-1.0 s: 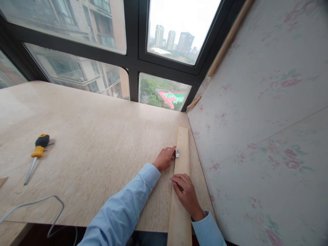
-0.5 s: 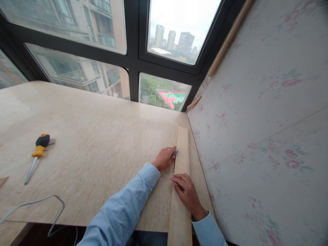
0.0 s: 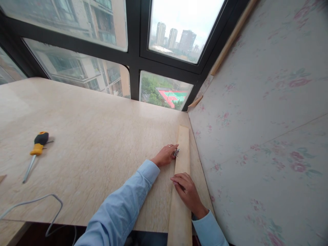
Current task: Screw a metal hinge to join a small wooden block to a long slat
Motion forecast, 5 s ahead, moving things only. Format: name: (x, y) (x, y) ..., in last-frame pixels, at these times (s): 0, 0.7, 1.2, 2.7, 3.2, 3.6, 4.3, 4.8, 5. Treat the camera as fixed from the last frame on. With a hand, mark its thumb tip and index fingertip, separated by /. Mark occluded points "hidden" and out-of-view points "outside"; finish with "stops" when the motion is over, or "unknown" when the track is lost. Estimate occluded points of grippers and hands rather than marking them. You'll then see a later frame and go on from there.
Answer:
yellow and black screwdriver: (36, 152) (36, 152) (36, 152) (30, 154) (33, 149) (83, 146) (195, 166) (197, 167) (198, 166)
right hand: (176, 181)/(170, 180) (176, 181)/(170, 180) (176, 181)/(170, 179) (16, 156)/(42, 148) (35, 143)/(36, 154) (79, 141)/(81, 141) (197, 156)/(192, 158) stops

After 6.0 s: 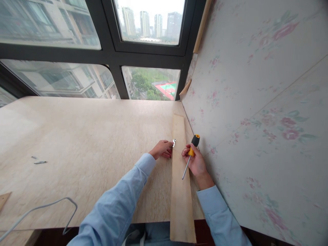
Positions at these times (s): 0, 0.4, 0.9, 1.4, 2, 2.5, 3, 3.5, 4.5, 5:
small metal hinge: (173, 143) (173, 142) (173, 142) (173, 143) (172, 144) (172, 144) (169, 146) (169, 145) (170, 146) (168, 148)
left hand: (175, 143)/(173, 147) (174, 144)/(172, 148) (174, 145)/(172, 149) (173, 147)/(172, 151) (173, 147)/(172, 152) (172, 147)/(171, 152) (171, 148)/(169, 153) (171, 148)/(169, 153) (170, 148)/(169, 154) (169, 151)/(168, 157)
right hand: (191, 144)/(190, 146) (191, 144)/(189, 146) (190, 144)/(188, 146) (189, 145)/(187, 147) (188, 146)/(186, 148) (189, 146)/(186, 148) (188, 147)/(185, 148) (186, 148)/(185, 148) (186, 149)/(184, 149) (189, 149)/(185, 142)

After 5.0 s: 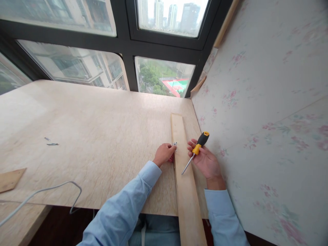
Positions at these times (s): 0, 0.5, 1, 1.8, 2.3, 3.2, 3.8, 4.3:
yellow and black screwdriver: (196, 150) (197, 125) (197, 128) (199, 129) (197, 128) (192, 129) stops
right hand: (199, 147)/(195, 141) (194, 126)/(196, 122) (193, 129)/(196, 124) (195, 129)/(198, 124) (191, 130)/(197, 125) (191, 132)/(189, 122) (190, 134)/(188, 122) (195, 132)/(190, 122)

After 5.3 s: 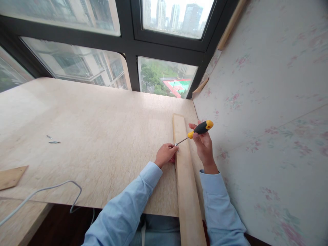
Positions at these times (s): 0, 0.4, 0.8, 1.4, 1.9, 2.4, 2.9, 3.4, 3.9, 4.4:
yellow and black screwdriver: (195, 133) (196, 134) (192, 132) (193, 132) (193, 133) (194, 133) (194, 133) (189, 132) (189, 130) (190, 126)
right hand: (194, 134)/(195, 124) (188, 135)/(197, 126) (194, 134)/(192, 130) (190, 136)/(192, 131) (190, 137)/(191, 128) (191, 136)/(195, 125) (189, 137)/(193, 127) (188, 135)/(187, 118) (187, 134)/(183, 118) (189, 130)/(195, 107)

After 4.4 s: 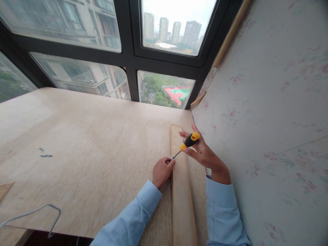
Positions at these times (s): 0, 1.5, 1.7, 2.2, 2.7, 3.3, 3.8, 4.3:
yellow and black screwdriver: (186, 144) (188, 145) (188, 147) (189, 148) (189, 148) (188, 149) (203, 151) (193, 162)
right hand: (184, 149)/(191, 124) (181, 149)/(196, 123) (187, 151)/(194, 125) (187, 153)/(194, 125) (186, 153)/(193, 124) (185, 151)/(191, 124) (196, 134)/(202, 127) (187, 152)/(190, 151)

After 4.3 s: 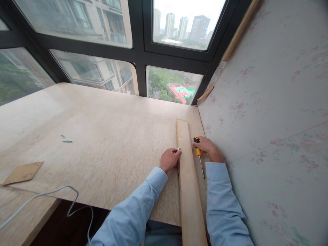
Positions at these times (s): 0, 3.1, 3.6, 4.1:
metal screw: (69, 141) (77, 148) (92, 145) (149, 141)
right hand: (193, 144)/(196, 144) (83, 151)/(78, 150) (95, 148)/(93, 147) (152, 142)/(155, 139)

